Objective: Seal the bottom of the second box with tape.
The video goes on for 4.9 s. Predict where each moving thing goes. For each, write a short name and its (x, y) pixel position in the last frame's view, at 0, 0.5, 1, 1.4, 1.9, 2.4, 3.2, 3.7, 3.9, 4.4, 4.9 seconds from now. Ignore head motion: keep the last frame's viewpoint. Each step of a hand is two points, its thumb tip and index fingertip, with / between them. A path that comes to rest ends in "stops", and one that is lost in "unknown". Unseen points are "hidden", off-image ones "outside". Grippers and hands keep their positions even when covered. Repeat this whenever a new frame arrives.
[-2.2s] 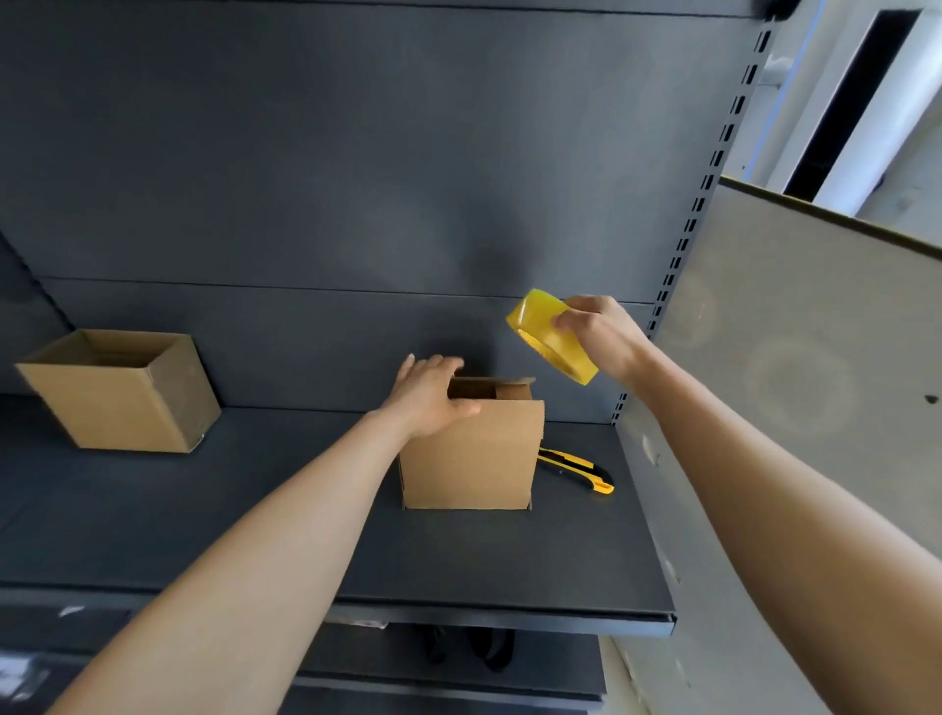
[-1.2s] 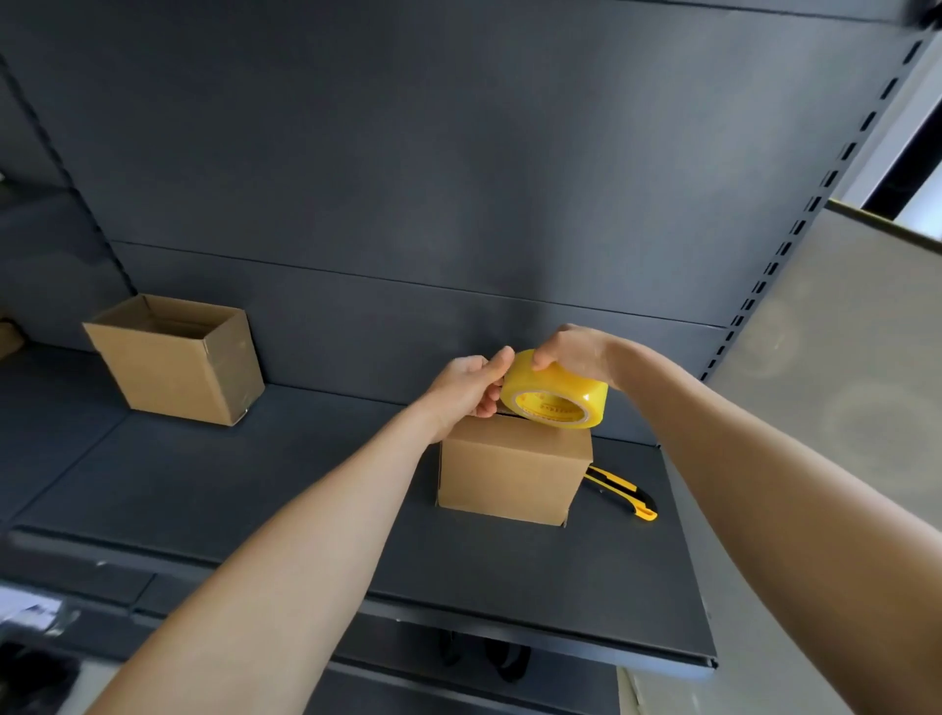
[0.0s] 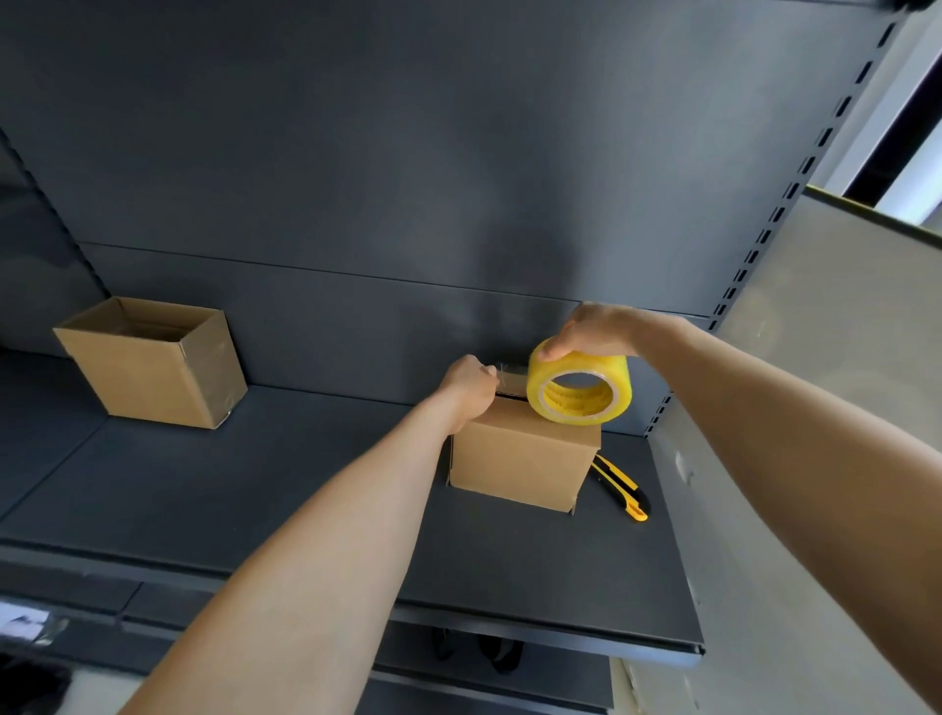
brown cardboard box: (524, 448) (524, 448) (524, 448) (524, 448) (524, 448) (521, 438) (531, 438) stops
yellow tape roll: (578, 383) (556, 381) (536, 384) (532, 386) (534, 386) (533, 386) (606, 381) (697, 421) (693, 435) (673, 464) (643, 496)
left hand: (484, 369)/(489, 379) (436, 371)/(446, 380) (424, 378)/(432, 384) (430, 393)/(437, 398) (443, 418)/(446, 422) (470, 363)/(477, 359) (478, 367)/(486, 358) (483, 366)/(492, 360) (482, 366)/(491, 360) (484, 365)/(491, 359) (503, 369)/(487, 366)
right hand: (534, 355)/(568, 352) (509, 354)/(527, 359) (484, 359)/(502, 359) (479, 359)/(496, 361) (482, 360)/(496, 360) (475, 353)/(494, 361) (551, 349)/(586, 366) (617, 395)/(679, 405) (616, 405)/(670, 410) (607, 427)/(650, 442) (579, 441)/(624, 474)

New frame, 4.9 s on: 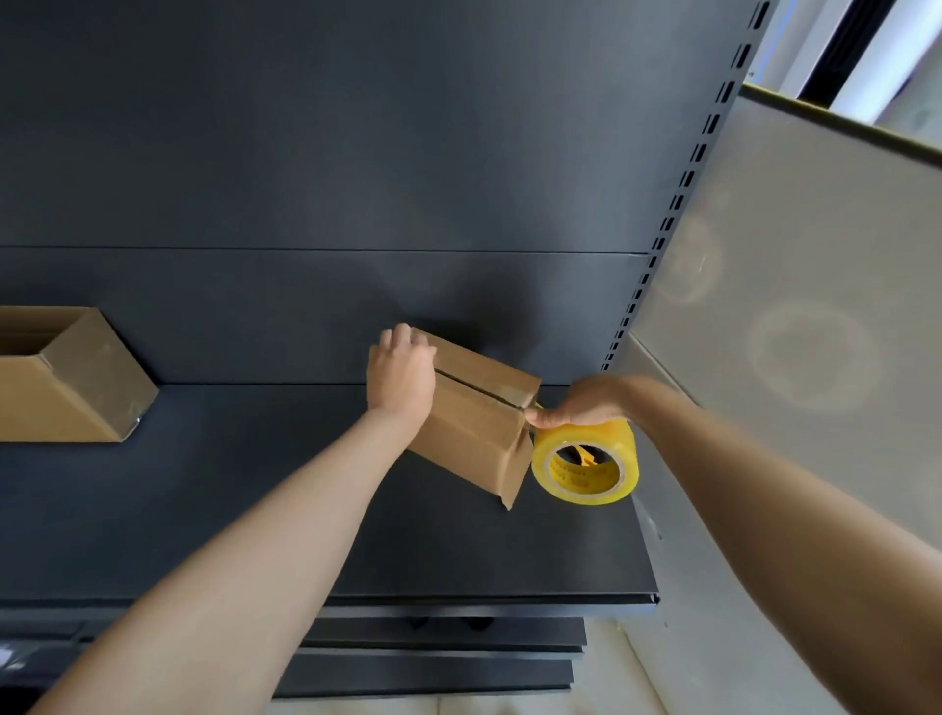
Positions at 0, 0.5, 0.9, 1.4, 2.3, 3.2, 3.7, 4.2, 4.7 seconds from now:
brown cardboard box: (468, 413) (410, 408) (393, 416) (391, 409) (410, 445) stops
yellow tape roll: (584, 461) (516, 478) (502, 474) (492, 500) (478, 486) (445, 497) (432, 504) (426, 505) (451, 528)
yellow and black utility knife: (584, 456) (584, 456) (584, 456) (584, 456) (584, 456) (551, 423) (496, 454) (461, 454) (529, 461)
left hand: (426, 339)/(411, 336) (496, 410)/(442, 340) (471, 408)/(447, 349) (458, 424)/(446, 344) (451, 463)/(443, 487) (426, 460)/(421, 473) (414, 465)/(411, 478) (406, 460)/(390, 485) (440, 481)/(443, 480)
right hand: (511, 412)/(566, 437) (473, 433)/(507, 435) (460, 460)/(488, 463) (459, 508)/(474, 501) (476, 496)/(471, 493) (579, 436)/(573, 418) (520, 446)/(502, 439) (508, 450)/(477, 432) (557, 464)/(546, 456)

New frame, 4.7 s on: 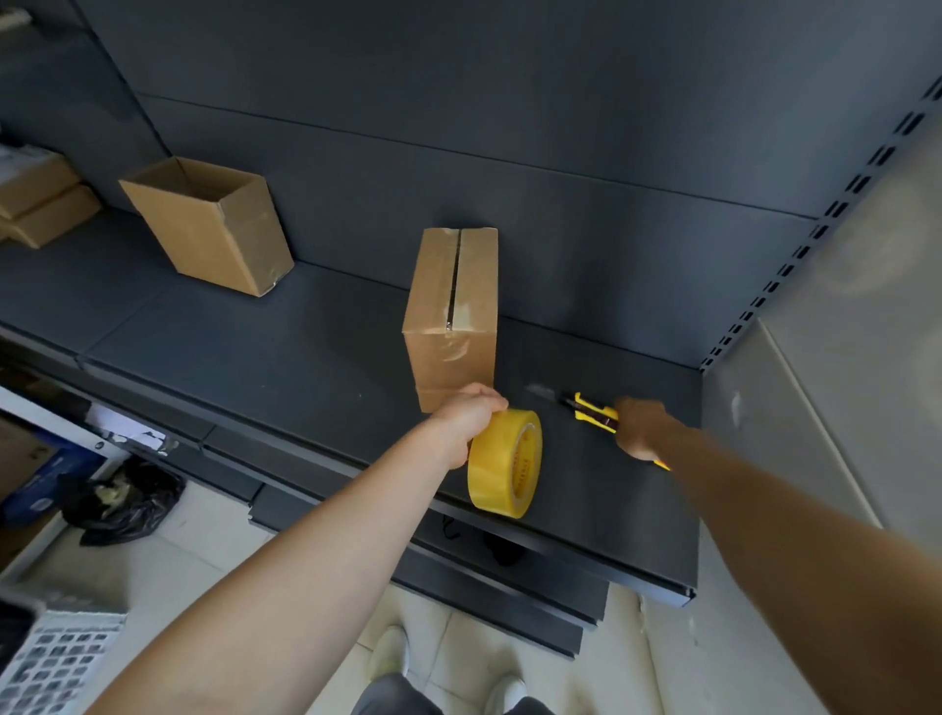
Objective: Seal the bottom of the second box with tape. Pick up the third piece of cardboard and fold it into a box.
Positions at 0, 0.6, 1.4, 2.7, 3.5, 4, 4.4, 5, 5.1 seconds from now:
brown cardboard box: (453, 314) (453, 314) (453, 314) (385, 309) (368, 323) (348, 287) (262, 305) (52, 270) (67, 264)
yellow tape roll: (505, 461) (574, 434) (583, 396) (571, 427) stops
yellow and black utility knife: (601, 417) (655, 394) (655, 394) (655, 394) (655, 394) (655, 394) (655, 394) (655, 394) hidden
left hand: (506, 401)/(509, 402) (581, 390)/(592, 385) (589, 380)/(560, 374) (387, 318)/(381, 321) (339, 294)/(350, 313) (319, 316)/(341, 283) (249, 337)/(262, 295) (95, 310)/(103, 288) (106, 297)/(109, 279)
right hand: (630, 431)/(620, 421) (600, 383)/(593, 424) (607, 357)/(605, 366) (459, 246)/(485, 218) (457, 268)/(488, 283) (495, 243)/(499, 299) (402, 346)/(392, 325) (192, 314)/(194, 300) (188, 309)/(194, 294)

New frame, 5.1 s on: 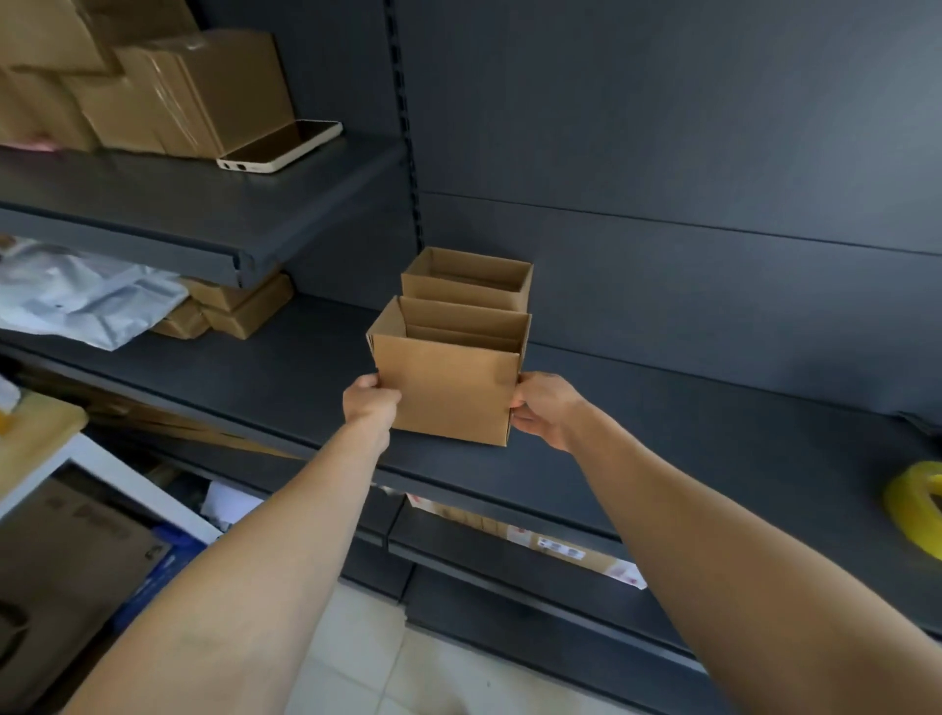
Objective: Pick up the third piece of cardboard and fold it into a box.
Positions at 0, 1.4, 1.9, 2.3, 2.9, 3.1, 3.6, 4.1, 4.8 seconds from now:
brown cardboard box: (449, 372) (445, 352) stops

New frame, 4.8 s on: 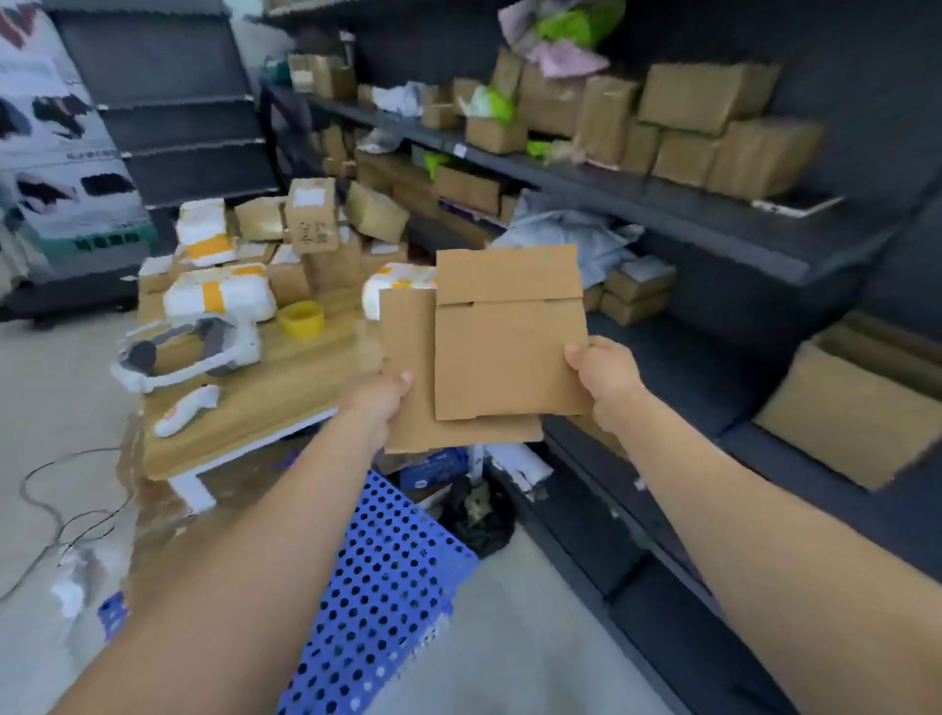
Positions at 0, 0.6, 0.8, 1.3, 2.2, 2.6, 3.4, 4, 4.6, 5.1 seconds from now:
brown cardboard box blank: (511, 333) outside outside outside outside outside outside outside outside outside
flat brown cardboard blank: (417, 374) outside outside outside outside stops
left hand: (412, 371)/(398, 375) outside outside outside outside outside outside outside outside outside
right hand: (572, 344)/(566, 346) outside unknown

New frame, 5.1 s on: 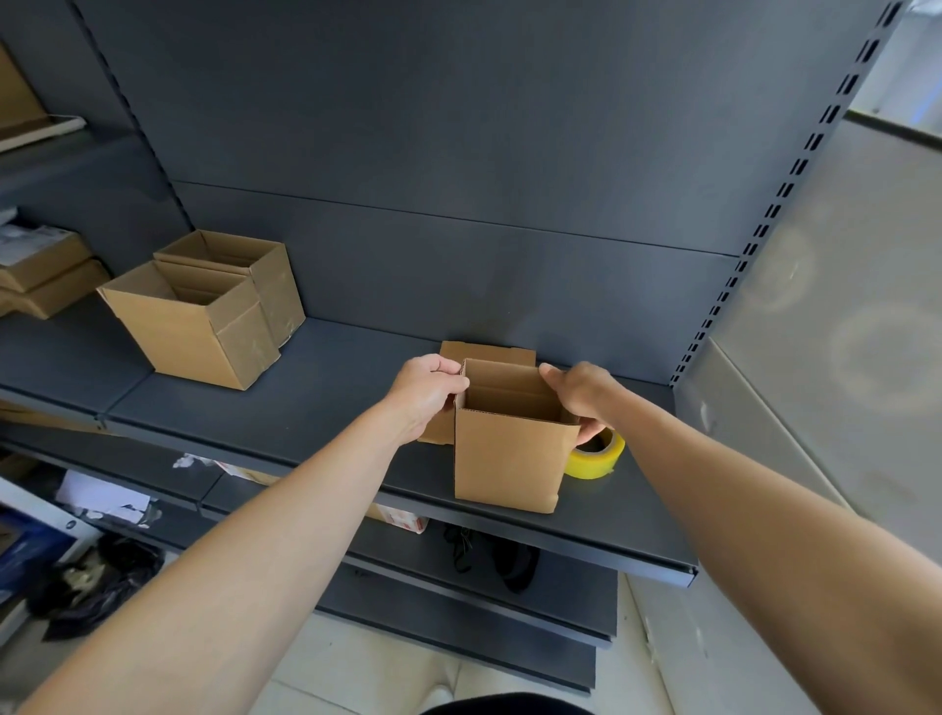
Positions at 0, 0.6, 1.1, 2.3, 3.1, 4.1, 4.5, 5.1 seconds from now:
left hand: (463, 382)/(462, 370) (477, 403)/(469, 364) (486, 408)/(477, 384) (504, 422)/(495, 400) (490, 437)/(496, 407) (507, 409)/(485, 392) (505, 425)/(478, 360) (503, 415)/(500, 410)
right hand: (540, 369)/(562, 392) (547, 369)/(562, 384) (540, 378)/(548, 407) (556, 364)/(543, 403) (539, 438)/(538, 418) (552, 422)/(541, 410) (544, 383)/(549, 401) (539, 439)/(523, 412)

